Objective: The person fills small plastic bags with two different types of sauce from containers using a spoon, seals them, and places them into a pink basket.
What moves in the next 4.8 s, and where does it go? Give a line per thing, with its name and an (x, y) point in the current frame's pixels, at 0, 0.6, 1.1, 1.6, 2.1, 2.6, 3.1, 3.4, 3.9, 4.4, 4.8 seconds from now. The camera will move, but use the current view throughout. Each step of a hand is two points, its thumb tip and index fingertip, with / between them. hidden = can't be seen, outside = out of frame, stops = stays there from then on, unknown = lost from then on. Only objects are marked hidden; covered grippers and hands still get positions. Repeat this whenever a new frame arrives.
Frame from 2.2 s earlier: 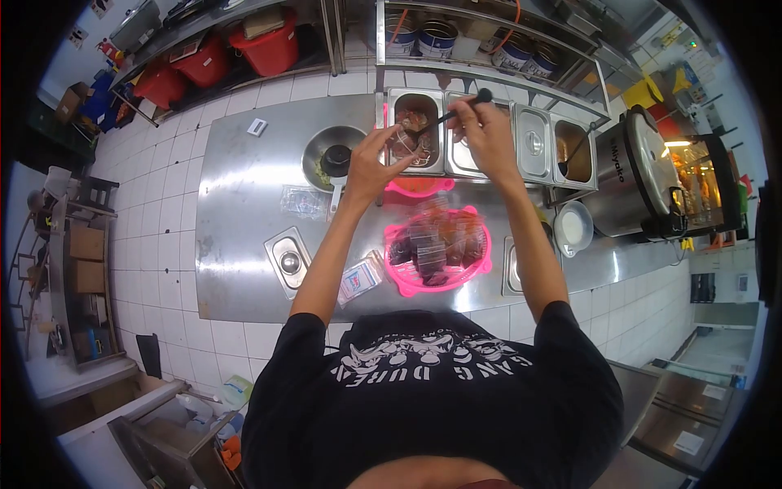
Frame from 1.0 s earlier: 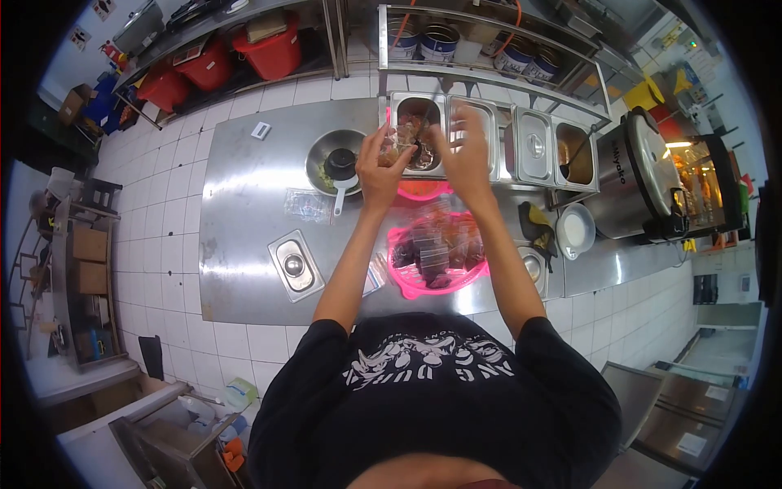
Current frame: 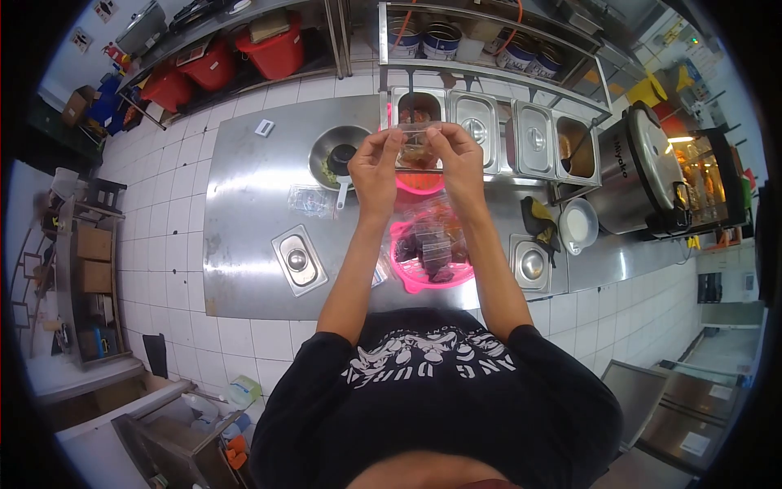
small clear plastic bag: (414, 145) (420, 207) (408, 255) (406, 254) hidden hidden hidden hidden hidden hidden hidden
left hand: (395, 136)/(398, 133) (413, 197)/(414, 195) (400, 257)/(396, 252) (388, 279)/(378, 257) (370, 288)/(350, 262) (371, 292)/(351, 266) stops
right hand: (431, 131)/(427, 131) (426, 196)/(424, 194) (416, 256)/(418, 251) (407, 247)/(409, 240) (381, 266)/(379, 261) (377, 272)/(378, 267) (384, 266)/(387, 266) (384, 264)/(385, 262) (381, 267)/(387, 269) (386, 267)/(396, 269) (390, 262)/(400, 263)

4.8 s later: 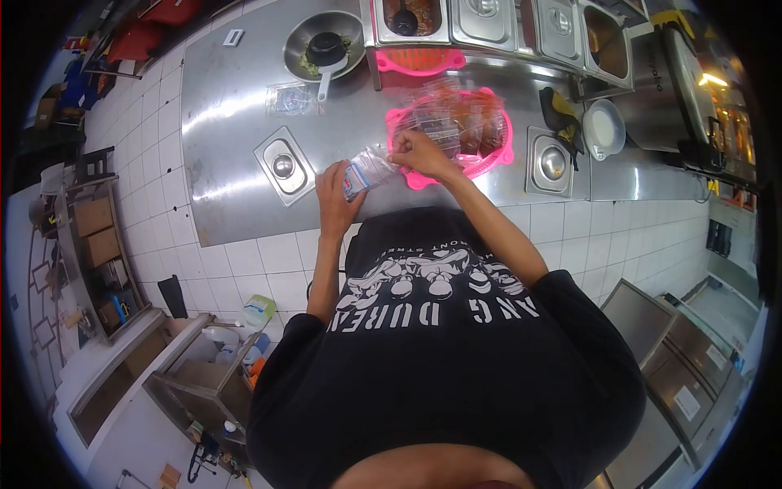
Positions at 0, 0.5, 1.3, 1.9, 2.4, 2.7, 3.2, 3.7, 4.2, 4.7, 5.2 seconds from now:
small clear plastic bag: (380, 165) (385, 169) (412, 143) (406, 144) (405, 149) (410, 143) (413, 142) (415, 141) (411, 152) (393, 167) (403, 157)
left hand: (365, 191)/(347, 162) (389, 178)/(382, 162) (394, 151)/(399, 148) (405, 154)/(405, 155) (401, 159)/(395, 161) (407, 155)/(406, 152) (412, 160)/(408, 154) (410, 147)/(405, 155) (407, 145)/(404, 148) (400, 131)/(422, 134) (403, 164)/(406, 153)
right hand: (386, 155)/(398, 157) (379, 169)/(391, 168) (430, 129)/(435, 120) (415, 148)/(413, 149) (415, 154)/(419, 153) (414, 147)/(418, 152) (415, 152)/(421, 156) (419, 145)/(427, 149) (418, 167)/(415, 158) (413, 154)/(410, 162) (424, 147)/(421, 156)

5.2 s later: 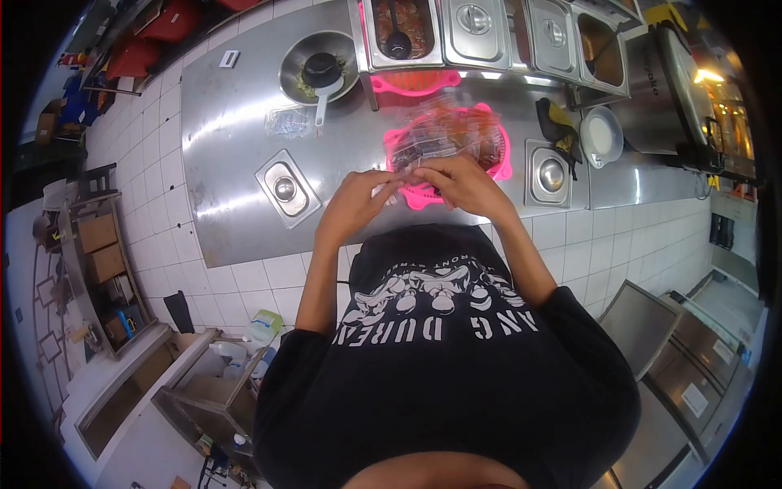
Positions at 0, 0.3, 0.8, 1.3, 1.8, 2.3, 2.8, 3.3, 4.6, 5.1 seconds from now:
black long-handled spoon: (395, 24) (395, 24) (395, 24) (391, 4) (422, 6) (425, 1) outside outside (434, 15) (442, 4)
small clear plastic bag: (401, 183) (408, 167) (388, 215) (402, 216) (394, 189) (397, 150) (446, 105) (466, 102) (378, 63) (389, 91)
rectangular steel pan lid: (473, 22) (473, 22) (473, 22) (473, 22) (473, 22) (473, 22) (473, 22) (484, 18) (475, 5) (475, 5)
left hand: (402, 190)/(404, 179) (394, 174)/(391, 170) (397, 218)/(411, 187) (398, 203)/(420, 188) (379, 172)/(415, 167) (382, 137)/(413, 133) (465, 89)/(476, 90) (484, 73)/(487, 67) (407, 74)/(389, 47) (419, 102)/(418, 72)
right hand: (421, 173)/(419, 181) (432, 162)/(425, 169) (385, 197)/(381, 199) outside outside/(430, 1) outside outside outside (447, 1)/outside (414, 92)/(400, 81)

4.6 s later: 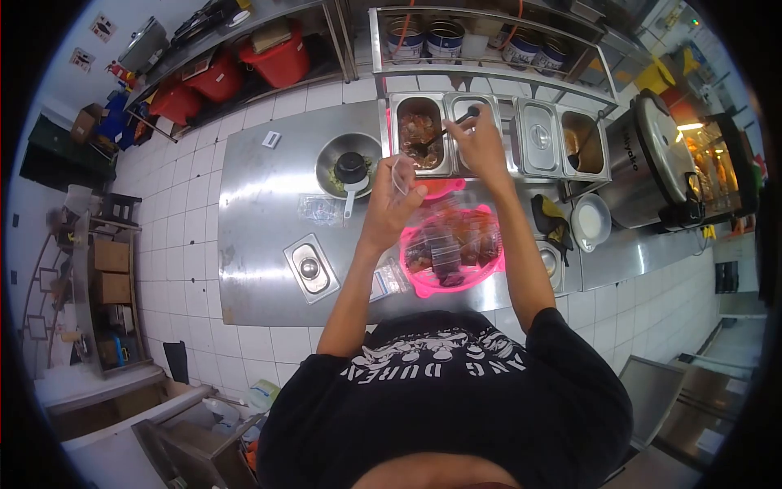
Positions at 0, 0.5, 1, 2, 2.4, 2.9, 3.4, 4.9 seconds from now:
black long-handled spoon: (445, 131) (448, 132) (448, 132) (433, 125) (431, 146) (443, 152) (443, 156) (455, 163)
small clear plastic bag: (402, 177) (408, 200) (406, 205) (385, 223) (368, 197) (366, 194) (364, 190) (361, 191)
left hand: (422, 188)/(410, 165) (428, 209)/(429, 185) (405, 208)/(403, 181) (378, 210)/(396, 203) (372, 190)/(376, 177) (372, 189)/(369, 173) (370, 186)/(364, 171) (371, 190)/(358, 172)
right hand: (453, 123)/(471, 111) (426, 202)/(417, 193) (426, 209)/(420, 214) (438, 125)/(435, 124) (445, 143)/(438, 141) (458, 141)/(449, 150) (462, 152)/(455, 154) (471, 154)/(456, 162)

